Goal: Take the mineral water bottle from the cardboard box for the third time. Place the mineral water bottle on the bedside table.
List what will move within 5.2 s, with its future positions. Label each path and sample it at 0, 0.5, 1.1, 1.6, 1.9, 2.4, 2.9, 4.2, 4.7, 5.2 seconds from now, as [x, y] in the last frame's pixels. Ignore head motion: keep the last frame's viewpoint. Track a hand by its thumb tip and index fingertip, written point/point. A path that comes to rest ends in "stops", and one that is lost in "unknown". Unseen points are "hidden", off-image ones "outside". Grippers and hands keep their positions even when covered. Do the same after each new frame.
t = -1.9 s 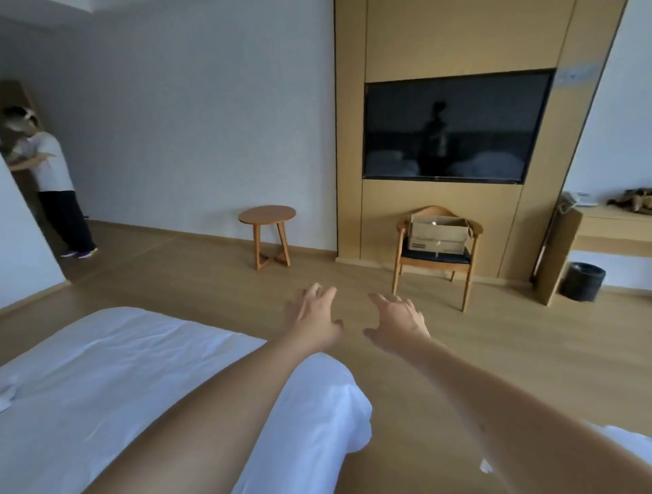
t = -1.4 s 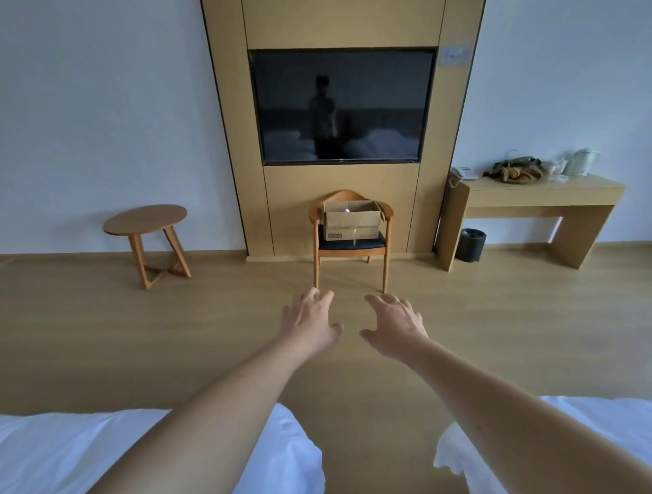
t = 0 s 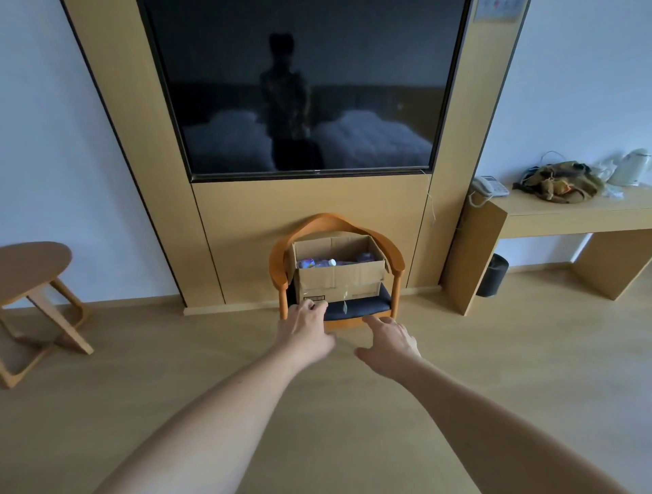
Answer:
clear water bottle with white cap: [325, 264] [325, 264] [325, 264] [325, 264] [325, 264] [323, 271] [315, 252] [260, 185] [283, 366] hidden
clear water bottle with white cap: hidden hidden [355, 264] [355, 264] [355, 264] [358, 271] [341, 253] [273, 187] [267, 318] outside
left hand: [335, 332]/[326, 310] [335, 269]/[328, 257] [330, 249]/[323, 243] [319, 256]/[310, 264] [319, 259]/[303, 268] [321, 270]/[299, 271] [320, 254]/[316, 259] [251, 195]/[224, 195] [265, 364]/[217, 402] unknown
right hand: [355, 349]/[363, 316] [350, 272]/[355, 257] [342, 257]/[345, 250] [338, 257]/[340, 256] [344, 263]/[344, 258] [352, 272]/[345, 265] [340, 257]/[338, 250] [256, 192]/[246, 181] [255, 344]/[224, 333] outside

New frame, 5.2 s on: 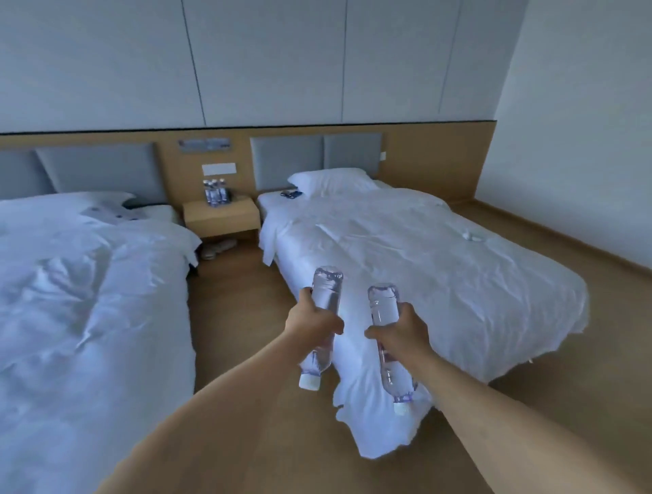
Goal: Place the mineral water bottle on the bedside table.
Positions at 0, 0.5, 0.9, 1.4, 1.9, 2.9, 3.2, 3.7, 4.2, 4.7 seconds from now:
clear water bottle with white cap: [321, 325] [236, 259] [213, 235] [204, 223] [204, 204] [199, 189] [204, 193] [209, 202] [213, 208] [216, 208]
clear water bottle with white cap: [391, 346] [294, 256] [258, 233] [237, 215] [235, 195] [217, 181] [221, 185] [222, 187] [217, 189] [217, 189]
left hand: [339, 324]/[319, 299] [253, 248]/[236, 236] [225, 223]/[211, 216] [213, 210]/[202, 203] [213, 189]/[202, 188] [203, 173]/[195, 177] [206, 176]/[204, 181] [209, 185]/[209, 186] [211, 189]/[212, 194] [212, 191]/[212, 192]
right hand: [364, 331]/[385, 314] [274, 248]/[287, 233] [240, 226]/[252, 216] [222, 209]/[234, 203] [222, 189]/[231, 187] [208, 178]/[215, 179] [212, 181]/[216, 184] [216, 184]/[217, 186] [214, 183]/[215, 186] [221, 185]/[221, 189]

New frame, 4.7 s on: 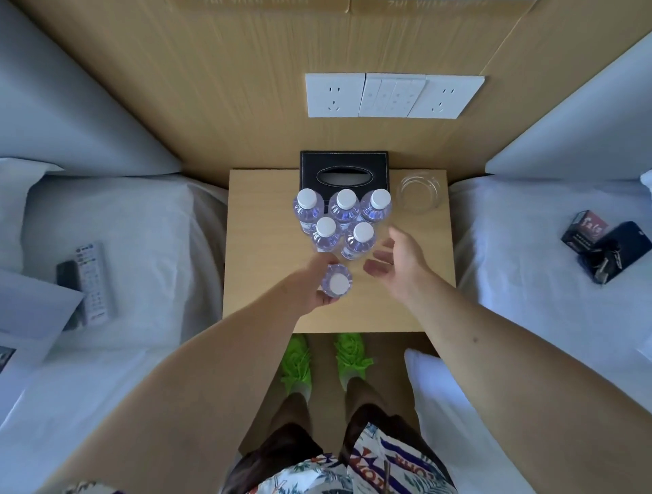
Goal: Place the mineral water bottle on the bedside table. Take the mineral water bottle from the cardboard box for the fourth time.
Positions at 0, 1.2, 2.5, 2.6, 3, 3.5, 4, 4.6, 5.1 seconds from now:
clear water bottle with white cap: [335, 281] [339, 264] [338, 266] [338, 266] [338, 266] [338, 266] hidden hidden hidden
left hand: [337, 263]/[339, 269] [282, 266]/[293, 272] [278, 250]/[286, 263] [280, 237]/[285, 250] [251, 173]/[244, 171] outside unknown
right hand: [384, 230]/[376, 243] [324, 254]/[351, 267] [328, 237]/[353, 258] [338, 221]/[359, 244] [297, 150]/[316, 139] outside unknown

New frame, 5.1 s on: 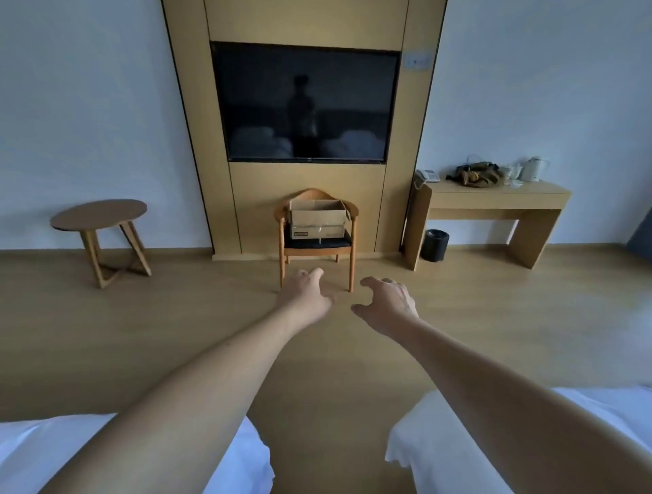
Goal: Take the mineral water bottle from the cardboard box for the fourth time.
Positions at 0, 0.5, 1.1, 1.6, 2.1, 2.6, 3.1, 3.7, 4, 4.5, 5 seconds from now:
blue-label water bottle with purple cap: hidden hidden hidden hidden [313, 218] [313, 218] [313, 218] [313, 218] [313, 217] [317, 210] [322, 188]
blue-label water bottle with purple cap: hidden hidden hidden hidden [336, 216] [336, 216] [336, 216] [336, 216] [336, 216] [340, 215] [335, 198]
left hand: [334, 294]/[320, 272] [302, 222]/[295, 213] [314, 195]/[309, 189] [317, 184]/[314, 183] [310, 189]/[307, 189] [312, 200]/[309, 201] [315, 212]/[311, 212] [312, 220]/[313, 218] [311, 217]/[312, 216] [318, 210]/[315, 209] [326, 186]/[322, 188]
right hand: [351, 305]/[360, 280] [317, 237]/[325, 224] [322, 203]/[327, 198] [319, 189]/[323, 185] [311, 191]/[316, 190] [316, 201]/[319, 202] [328, 212]/[326, 214] [330, 220]/[326, 220] [330, 219]/[327, 219] [334, 213]/[335, 216] [331, 191]/[336, 197]

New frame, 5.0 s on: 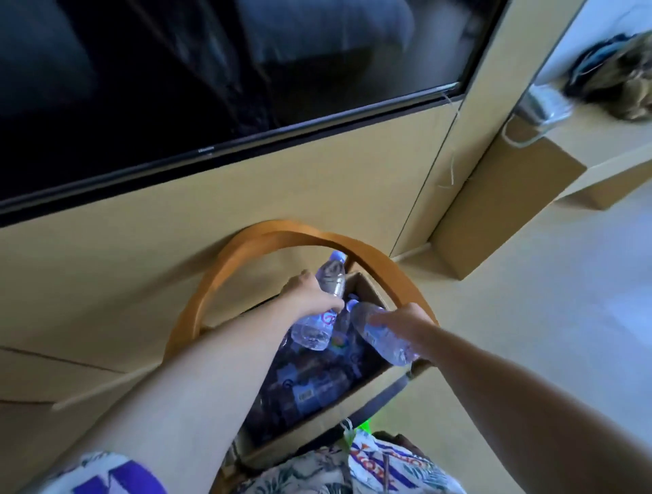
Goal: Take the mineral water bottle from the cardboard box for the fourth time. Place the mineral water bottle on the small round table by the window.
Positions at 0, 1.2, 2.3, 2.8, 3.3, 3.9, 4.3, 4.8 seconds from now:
blue-label water bottle with purple cap: [322, 303] outside outside outside outside outside outside outside
blue-label water bottle with purple cap: [382, 332] outside outside outside outside outside outside outside
left hand: [345, 308]/[318, 290] outside outside outside outside outside outside outside
right hand: [365, 317]/[385, 326] outside outside outside outside outside outside outside

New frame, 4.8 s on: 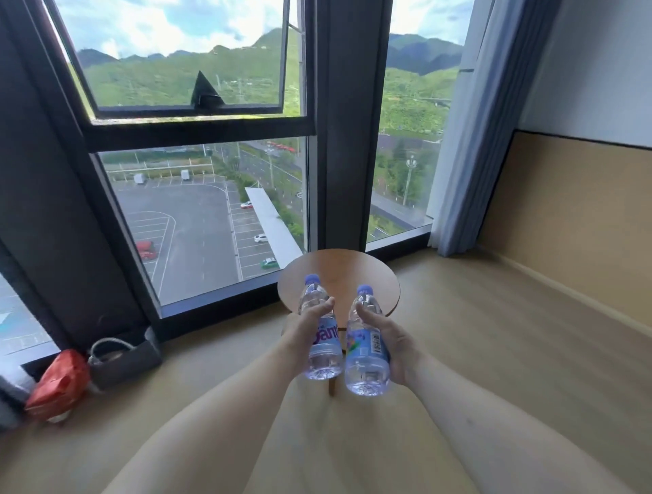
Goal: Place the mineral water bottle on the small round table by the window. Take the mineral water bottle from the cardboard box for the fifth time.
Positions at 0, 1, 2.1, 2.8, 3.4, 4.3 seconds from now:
blue-label water bottle with purple cap: [320, 330] [316, 238] [313, 251] [313, 251] [317, 233] hidden
blue-label water bottle with purple cap: [367, 343] [341, 242] [324, 249] [325, 247] [328, 231] hidden
left hand: [340, 304]/[326, 318] [326, 236]/[310, 241] [315, 256]/[313, 251] [318, 260]/[307, 249] [299, 222]/[283, 214] [79, 317]/[2, 316]
right hand: [348, 311]/[348, 319] [332, 242]/[337, 247] [325, 256]/[322, 250] [329, 255]/[327, 246] [308, 224]/[298, 215] [117, 312]/[67, 286]

